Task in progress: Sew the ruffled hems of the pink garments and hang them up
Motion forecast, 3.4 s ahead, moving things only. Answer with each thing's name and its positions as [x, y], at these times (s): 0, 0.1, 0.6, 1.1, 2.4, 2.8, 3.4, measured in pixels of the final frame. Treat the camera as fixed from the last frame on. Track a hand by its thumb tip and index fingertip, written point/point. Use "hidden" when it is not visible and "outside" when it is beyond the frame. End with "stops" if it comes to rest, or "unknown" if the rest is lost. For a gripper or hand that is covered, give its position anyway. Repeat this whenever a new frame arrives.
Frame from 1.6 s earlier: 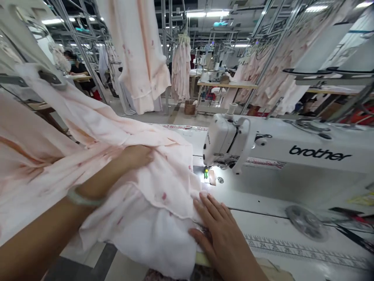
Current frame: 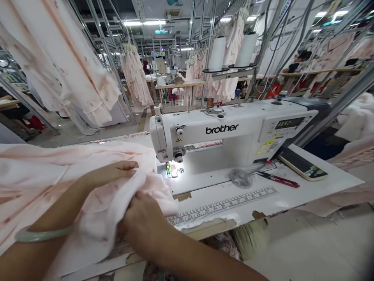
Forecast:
pink ruffled garment: [79, 195] [83, 195] [81, 207] [100, 196] [90, 191] stops
left hand: [141, 174]/[134, 173] [141, 174]/[138, 175] [137, 185]/[133, 187] [159, 191]/[155, 192] [158, 200]/[156, 199] [162, 204]/[161, 201] [163, 206]/[160, 207]
right hand: [121, 225]/[121, 223] [129, 250]/[136, 252] [148, 218]/[158, 178] [174, 218]/[178, 205] [160, 201]/[162, 203] [159, 203]/[171, 204] [171, 204]/[160, 211]

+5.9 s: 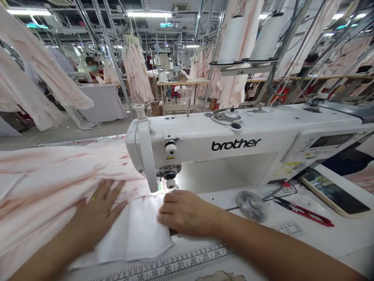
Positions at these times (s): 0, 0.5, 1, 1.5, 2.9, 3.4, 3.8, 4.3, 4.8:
pink ruffled garment: [76, 195] [67, 202] [81, 196] [82, 195] [85, 192] [83, 193] [70, 197] [76, 196] [68, 196]
left hand: [119, 202]/[122, 186] [155, 208]/[156, 205] [143, 196]/[155, 193] unknown
right hand: [164, 220]/[166, 220] [163, 196]/[165, 206] [158, 221]/[162, 206] [160, 215]/[166, 206] [163, 207]/[166, 207] [167, 209]/[171, 205] [168, 214]/[176, 210] [164, 229]/[168, 219] [163, 209]/[168, 206]

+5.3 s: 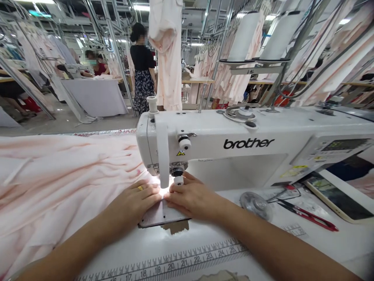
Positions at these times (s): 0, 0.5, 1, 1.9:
pink ruffled garment: [70, 189] [72, 187] [65, 187] [62, 188]
left hand: [152, 199]/[167, 198] [151, 197]/[165, 197] [152, 187]/[165, 188] [149, 188]/[163, 186]
right hand: [168, 203]/[171, 202] [169, 201]/[169, 201] [166, 202]/[171, 192] [166, 202]/[170, 192]

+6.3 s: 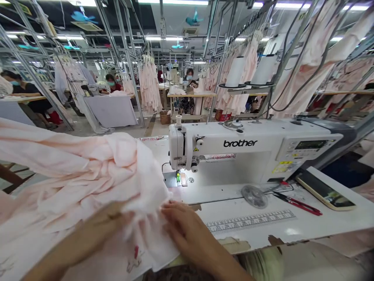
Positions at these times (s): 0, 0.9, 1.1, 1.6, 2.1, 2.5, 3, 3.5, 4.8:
pink ruffled garment: [88, 195] [103, 186] [109, 184] [107, 184] [106, 182] [97, 184] [93, 186] [93, 187] [128, 179]
right hand: [167, 227]/[161, 211] [178, 215]/[172, 218] [179, 216]/[173, 219] [183, 216]/[175, 215] [159, 200]/[165, 185] [164, 203]/[161, 203] [161, 204]/[162, 201] [165, 208]/[170, 213] [183, 202]/[181, 208]

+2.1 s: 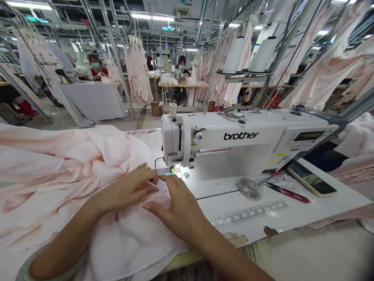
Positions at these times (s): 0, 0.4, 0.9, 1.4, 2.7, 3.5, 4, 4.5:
pink ruffled garment: [85, 187] [71, 192] [67, 193] [66, 196] [115, 181] [116, 182] [118, 172] [120, 169]
left hand: [155, 188]/[153, 189] [149, 199]/[149, 195] [151, 206]/[146, 203] [153, 221]/[151, 216] [162, 183]/[164, 186] [163, 177]/[162, 182] unknown
right hand: [152, 203]/[159, 185] [158, 206]/[154, 206] [155, 208]/[155, 204] [159, 213]/[165, 216] [179, 201]/[177, 207] [179, 201]/[178, 206] [178, 189]/[176, 191] [180, 190]/[175, 189]

